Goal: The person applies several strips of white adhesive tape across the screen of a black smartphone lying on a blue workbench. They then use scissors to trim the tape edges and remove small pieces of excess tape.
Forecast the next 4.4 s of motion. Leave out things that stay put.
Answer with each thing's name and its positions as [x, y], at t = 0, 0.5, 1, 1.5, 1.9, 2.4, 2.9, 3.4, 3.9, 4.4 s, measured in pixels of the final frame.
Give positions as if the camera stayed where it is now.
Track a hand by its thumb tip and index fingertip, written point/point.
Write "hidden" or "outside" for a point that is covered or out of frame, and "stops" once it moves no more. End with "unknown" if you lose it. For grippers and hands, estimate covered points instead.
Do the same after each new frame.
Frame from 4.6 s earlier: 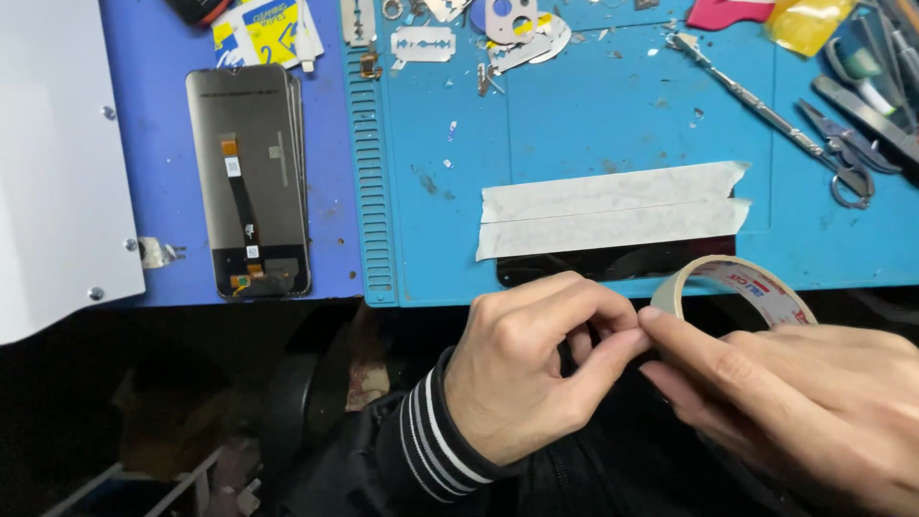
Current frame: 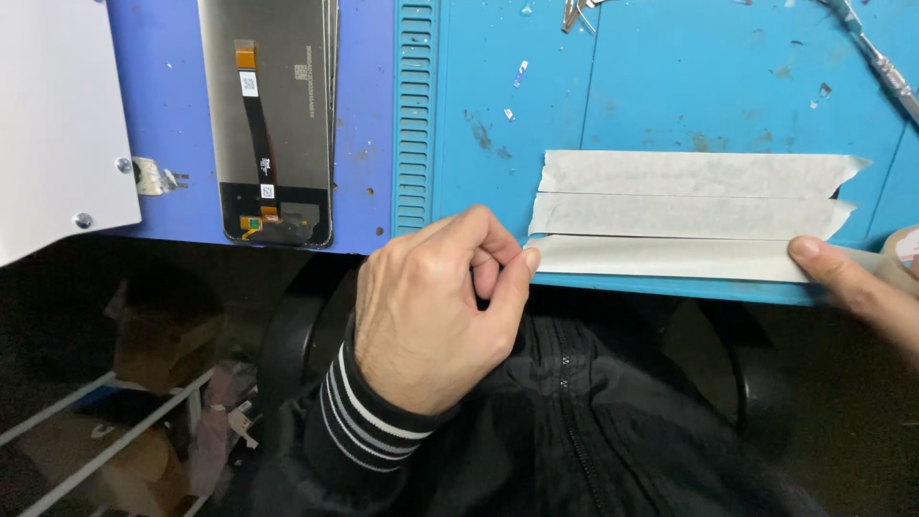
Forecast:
left hand: [530, 251]/[500, 276] [526, 252]/[500, 273] [526, 252]/[496, 268] [532, 228]/[490, 218] [724, 329]/[748, 209] [727, 330]/[708, 191] [673, 310]/[682, 208] [776, 323]/[863, 184] [725, 332]/[737, 179] [795, 333]/[916, 184]

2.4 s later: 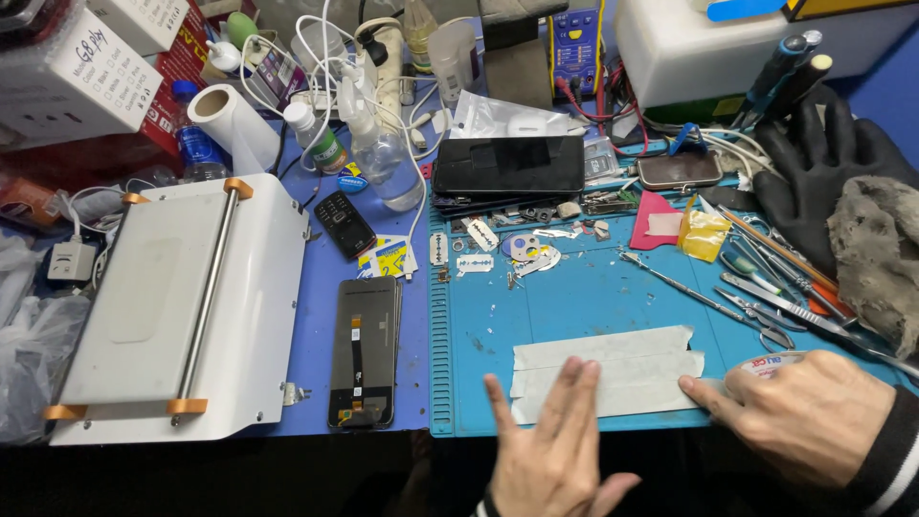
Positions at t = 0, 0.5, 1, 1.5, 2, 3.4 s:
roll of white masking tape: [773, 368] [787, 371] [801, 363] [788, 354] hidden [849, 369]
left hand: [652, 476]/[598, 383] [618, 471]/[584, 394] [715, 478]/[676, 365] [663, 484]/[604, 373] [735, 486]/[704, 360] [730, 371]/[745, 370]
right hand: [742, 415]/[685, 380] [756, 424]/[699, 384] [745, 412]/[693, 369] [717, 414]/[701, 363] [711, 373]/[770, 382] [784, 376]/[771, 392]

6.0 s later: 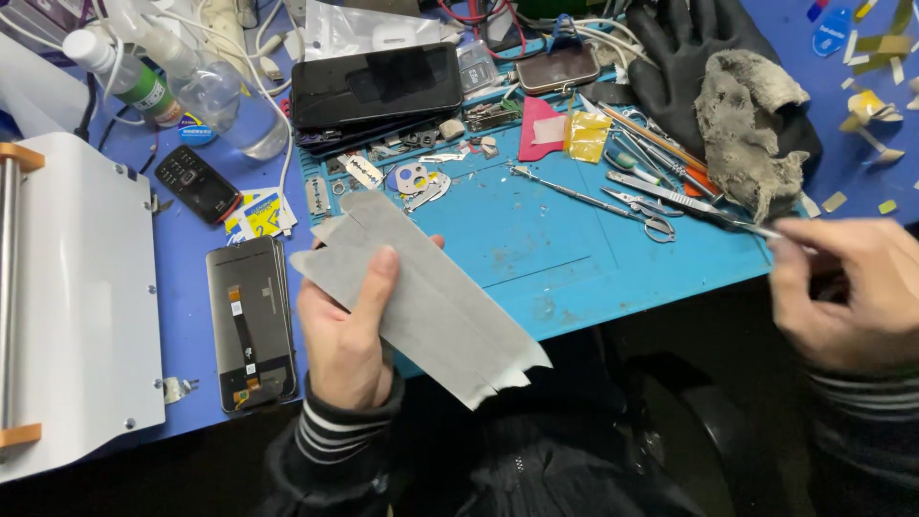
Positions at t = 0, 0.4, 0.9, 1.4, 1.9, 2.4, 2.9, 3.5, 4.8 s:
black smartphone covered with white tape: [421, 302] [464, 345] [454, 347] [451, 351] [444, 347] [437, 340] [437, 342] stops
small metal scissors: [642, 213] [642, 213] [659, 219] [682, 222] [728, 231] [575, 272] [561, 269] [567, 270] [577, 272]
left hand: [395, 250]/[395, 226] [443, 272]/[449, 251] [435, 280]/[453, 260] [438, 285]/[453, 258] [430, 283]/[450, 251] [431, 284]/[452, 251] [432, 287]/[456, 246] [425, 289]/[457, 252] [434, 295]/[461, 261]
right hand: [766, 198]/[764, 201] [675, 187]/[669, 166] [659, 225]/[653, 207] [688, 237]/[670, 213] [715, 235]/[697, 220] [537, 306]/[524, 261] [523, 303]/[510, 254] [530, 304]/[510, 254] [551, 304]/[522, 259]

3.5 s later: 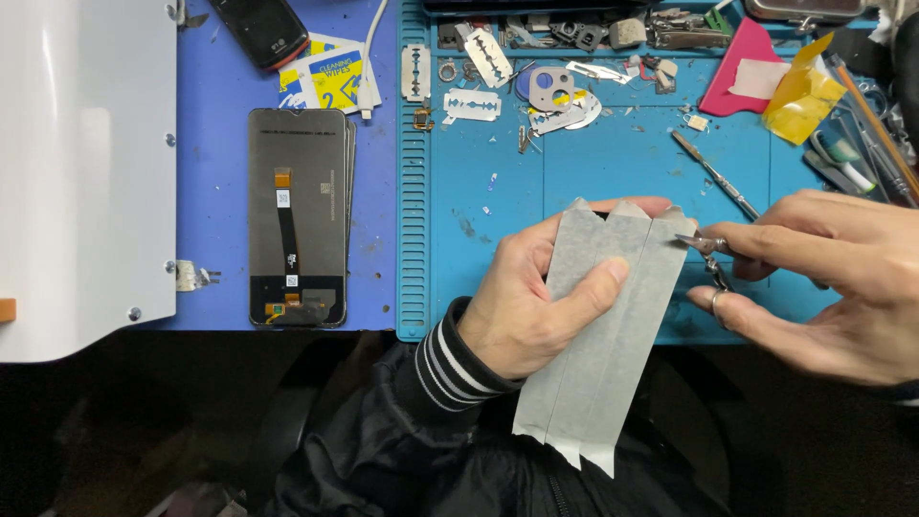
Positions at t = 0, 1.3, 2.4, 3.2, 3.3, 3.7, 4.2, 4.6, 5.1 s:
black smartphone covered with white tape: [600, 333] [597, 337] [600, 342] [600, 342] [600, 342] [598, 348] [596, 350] [602, 359] [626, 347]
small metal scissors: [709, 256] [711, 259] [766, 292] [744, 282] [743, 282] [722, 272] [723, 271] [730, 274] [713, 294]
left hand: [624, 264]/[660, 216] [623, 270]/[664, 231] [630, 279]/[672, 239] [635, 284]/[680, 238] [636, 284]/[681, 238] [640, 288]/[682, 232] [639, 284]/[681, 234] [641, 291]/[684, 242] [650, 313]/[683, 268]
right hand: [701, 302]/[700, 232] [716, 305]/[700, 238] [774, 345]/[732, 270] [751, 337]/[721, 266] [750, 335]/[719, 266] [733, 319]/[707, 255] [736, 321]/[711, 259] [736, 324]/[710, 264] [728, 338]/[686, 290]

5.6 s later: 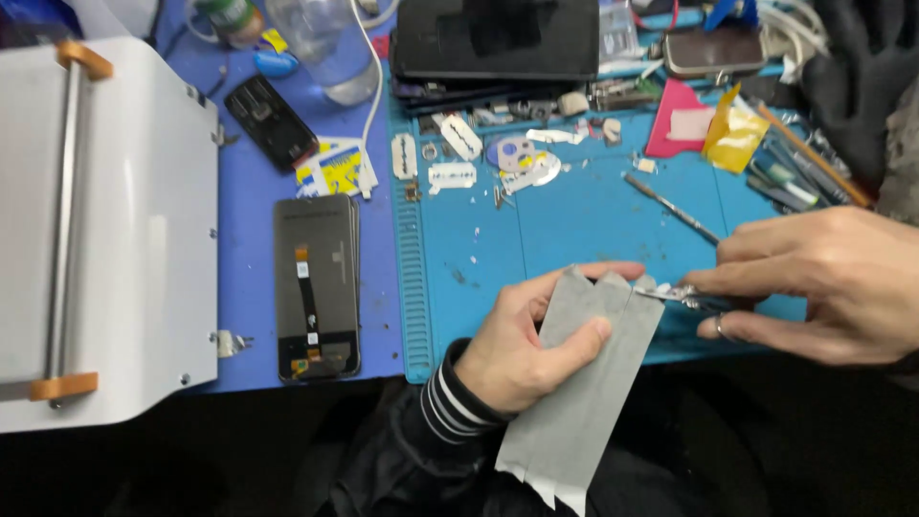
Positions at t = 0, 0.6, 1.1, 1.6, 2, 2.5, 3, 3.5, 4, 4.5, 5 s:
small metal scissors: [686, 297] [682, 296] [677, 293] [681, 293] [676, 297] [736, 278] [677, 294] [691, 293] [687, 294] [668, 291] [658, 289]
left hand: [610, 323]/[639, 281] [611, 320]/[647, 279] [606, 317]/[644, 277] [610, 319]/[641, 268] [610, 320]/[641, 273] [606, 320]/[637, 268] [608, 321]/[636, 270] [610, 319]/[638, 268] [611, 320]/[640, 267] [609, 319]/[633, 262] [611, 319]/[631, 257]
right hand: [716, 333]/[682, 291] [705, 332]/[674, 282] [701, 335]/[671, 271] [704, 336]/[668, 273] [701, 334]/[667, 276] [735, 335]/[699, 263] [702, 341]/[672, 279] [712, 330]/[679, 283] [708, 345]/[677, 277] [693, 334]/[663, 278] [677, 337]/[655, 272]

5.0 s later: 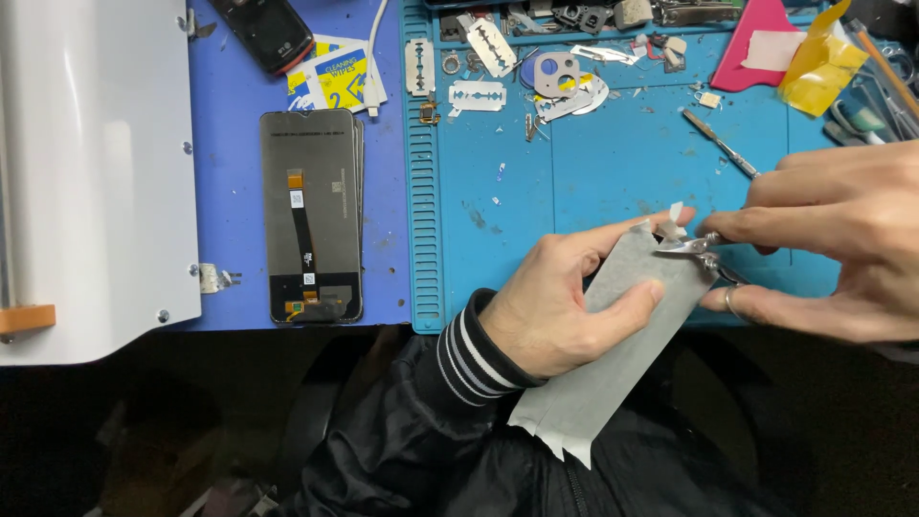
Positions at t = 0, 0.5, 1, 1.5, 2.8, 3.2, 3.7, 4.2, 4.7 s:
black smartphone covered with white tape: [612, 345] [613, 344] [620, 349] [608, 356] [620, 356] [612, 362] stops
small metal scissors: [704, 253] [718, 249] [723, 246] [679, 251] [728, 263] [719, 260] [722, 258] [727, 259] [766, 235]
left hand: [655, 285]/[686, 213] [658, 285]/[690, 215] [667, 291]/[666, 289] [666, 296]/[645, 308] [671, 309]/[703, 266] [665, 315]/[701, 270] [668, 317]/[698, 265] [669, 319]/[697, 269] [670, 307]/[694, 257]
right hand: [718, 308]/[703, 233] [739, 293]/[710, 240] [741, 305]/[711, 229] [698, 304]/[680, 233] [746, 319]/[725, 250] [743, 311]/[711, 239] [742, 314]/[719, 239] [754, 303]/[728, 242] [788, 286]/[748, 213]

